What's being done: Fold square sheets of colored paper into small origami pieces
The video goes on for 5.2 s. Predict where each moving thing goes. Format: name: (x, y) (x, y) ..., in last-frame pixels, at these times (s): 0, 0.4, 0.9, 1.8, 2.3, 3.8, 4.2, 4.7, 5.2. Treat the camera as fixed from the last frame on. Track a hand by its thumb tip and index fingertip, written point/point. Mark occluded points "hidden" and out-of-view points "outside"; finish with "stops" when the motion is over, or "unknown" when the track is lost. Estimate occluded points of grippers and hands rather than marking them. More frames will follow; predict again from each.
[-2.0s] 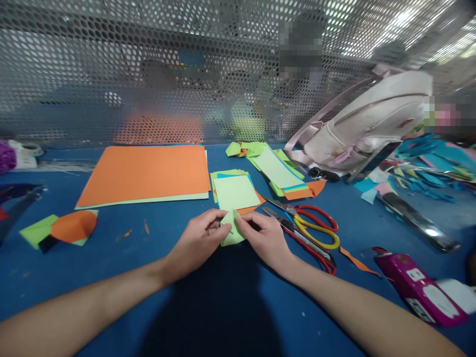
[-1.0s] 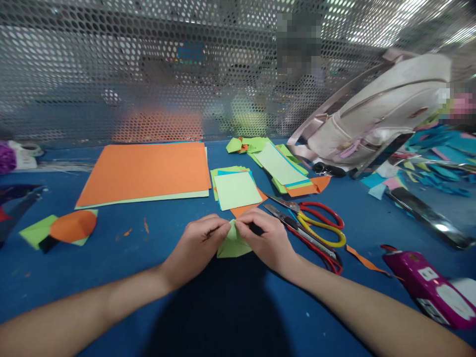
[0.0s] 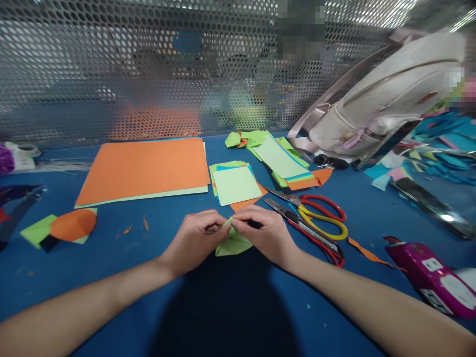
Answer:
light green folded origami piece: (233, 240) (233, 241) (234, 244) (236, 254) (235, 258) (227, 226) (228, 222) stops
left hand: (231, 224)/(233, 235) (233, 224)/(231, 236) (231, 226)/(231, 237) (232, 242)/(225, 248) (231, 247)/(222, 250) (222, 210)/(224, 219) (221, 211)/(220, 217) (221, 220)/(222, 217) (222, 225)/(227, 212)
right hand: (234, 221)/(229, 227) (233, 220)/(228, 221) (234, 221)/(231, 227) (234, 232)/(230, 240) (231, 237)/(228, 244) (238, 214)/(240, 222) (239, 218)/(244, 229) (233, 222)/(241, 232) (237, 220)/(245, 230)

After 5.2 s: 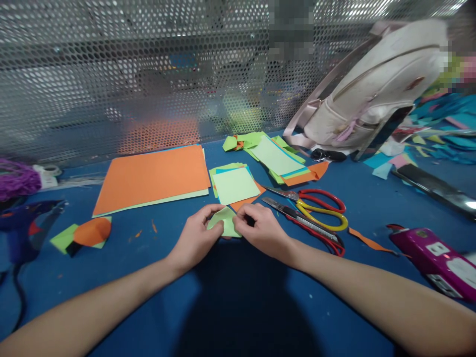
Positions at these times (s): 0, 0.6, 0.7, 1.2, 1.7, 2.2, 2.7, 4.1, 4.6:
light green folded origami piece: (225, 221) (221, 219) (221, 219) (217, 208) (225, 204) (224, 204) (223, 213) (149, 216) (129, 230)
left hand: (221, 223)/(227, 211) (215, 206)/(223, 205) (211, 202)/(224, 201) (209, 200)/(219, 194) (212, 208)/(221, 197) (219, 205)/(222, 201) (216, 203)/(212, 196) (153, 197)/(159, 197) (139, 202)/(145, 193)
right hand: (236, 218)/(244, 227) (237, 218)/(243, 226) (237, 218)/(242, 226) (232, 222)/(222, 214) (231, 211)/(229, 215) (231, 212)/(240, 217) (230, 211)/(235, 218) (237, 217)/(228, 212) (245, 216)/(242, 201)

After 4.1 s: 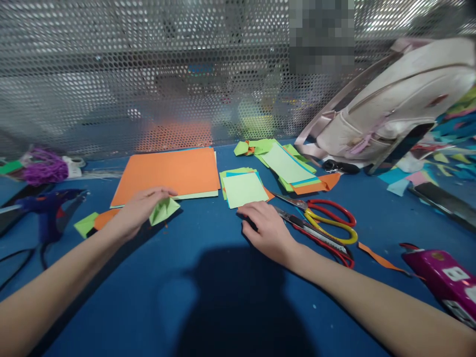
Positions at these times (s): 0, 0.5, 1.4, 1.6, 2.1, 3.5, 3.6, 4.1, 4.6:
light green folded origami piece: (164, 210) (146, 219) stops
blue square paper sheet: hidden hidden (242, 180) (242, 180) (237, 182) (238, 176) (238, 174) (253, 154) (249, 229)
pale green square paper sheets: (245, 188) (245, 188) (240, 197) (239, 197) (244, 203) (244, 203) (244, 204) (243, 204) (241, 188)
left hand: (169, 193)/(174, 194) (158, 196)/(162, 189) (243, 227)/(239, 224) (239, 227)/(237, 224) (237, 228)/(237, 223) (242, 234)/(239, 223) (242, 234)/(239, 223) (241, 231)/(238, 222) (244, 221)/(246, 200)
right hand: (245, 219)/(237, 214) (253, 219)/(251, 205) (249, 212)/(245, 202) (248, 218)/(237, 209) (261, 181)/(251, 177) (256, 170)/(260, 173) (257, 168)/(260, 171) (279, 157)/(279, 157) (278, 216)/(281, 221)

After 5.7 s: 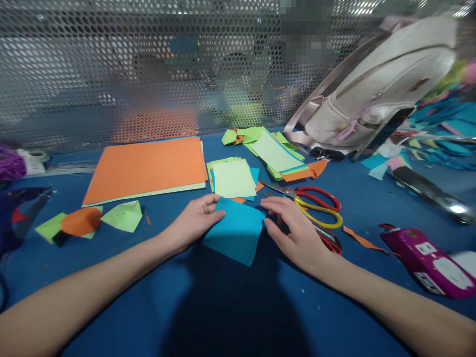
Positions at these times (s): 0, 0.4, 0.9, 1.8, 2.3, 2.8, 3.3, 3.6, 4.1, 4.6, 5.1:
blue square paper sheet: (234, 230) (237, 226) (241, 224) (243, 254) (244, 242) (238, 236) (238, 237) (242, 239) (239, 230) (244, 235) (247, 244)
left hand: (230, 212)/(230, 206) (228, 208)/(227, 204) (204, 236)/(225, 235) (214, 260)/(225, 258) (203, 237)/(215, 219) (216, 219)/(216, 220) (211, 210)/(214, 213) (220, 224)/(216, 217) (217, 222)/(212, 217) (225, 232)/(225, 224) (256, 221)/(251, 235)
right hand: (266, 220)/(259, 207) (257, 223)/(255, 219) (255, 249)/(246, 249) (255, 220)/(251, 210) (255, 226)/(263, 232) (255, 230)/(253, 230) (264, 231)/(249, 233) (264, 224)/(250, 223) (262, 220)/(255, 207) (256, 219)/(255, 220) (265, 218)/(255, 214)

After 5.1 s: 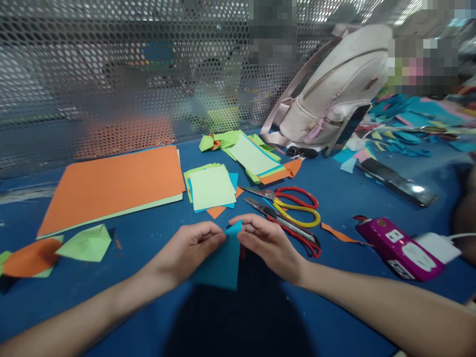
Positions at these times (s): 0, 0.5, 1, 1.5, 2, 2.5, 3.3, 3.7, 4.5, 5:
blue square paper sheet: (222, 262) (222, 279) (220, 282) (220, 282) (250, 241) (238, 230) stops
left hand: (231, 235)/(227, 250) (229, 245)/(230, 254) (230, 246)/(229, 256) (226, 244)/(219, 263) (215, 232)/(220, 232) (228, 252)/(223, 238) (207, 223)/(211, 220) (209, 221)/(211, 229) (210, 222)/(211, 232) (213, 226)/(217, 240)
right hand: (238, 232)/(231, 226) (240, 227)/(237, 231) (239, 233)/(238, 235) (244, 225)/(238, 232) (265, 232)/(260, 239) (227, 281)/(229, 272) (242, 216)/(248, 226) (247, 212)/(253, 223) (244, 216)/(247, 224) (248, 211)/(250, 225)

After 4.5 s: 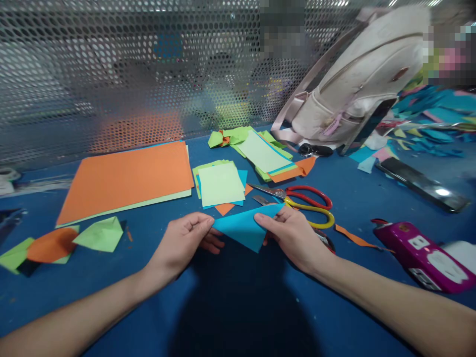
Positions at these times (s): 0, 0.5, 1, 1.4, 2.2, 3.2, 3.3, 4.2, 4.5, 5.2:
blue square paper sheet: (247, 227) (246, 227) (254, 232) (247, 261) (229, 226) (223, 244) (222, 242) (226, 243) (225, 245) (226, 229)
left hand: (219, 218)/(219, 229) (222, 223)/(225, 237) (235, 239)/(227, 252) (243, 251)/(239, 264) (227, 232)/(227, 249) (236, 245)/(240, 244) (232, 237)/(236, 240) (201, 202)/(206, 202) (214, 209)/(220, 215) (244, 239)/(241, 251)
right hand: (254, 214)/(257, 222) (259, 209)/(261, 223) (268, 197)/(277, 220) (249, 214)/(275, 231) (243, 224)/(249, 237) (237, 240)/(246, 252) (236, 241)/(246, 252) (237, 242)/(247, 253) (237, 242)/(246, 251) (239, 230)/(249, 239)

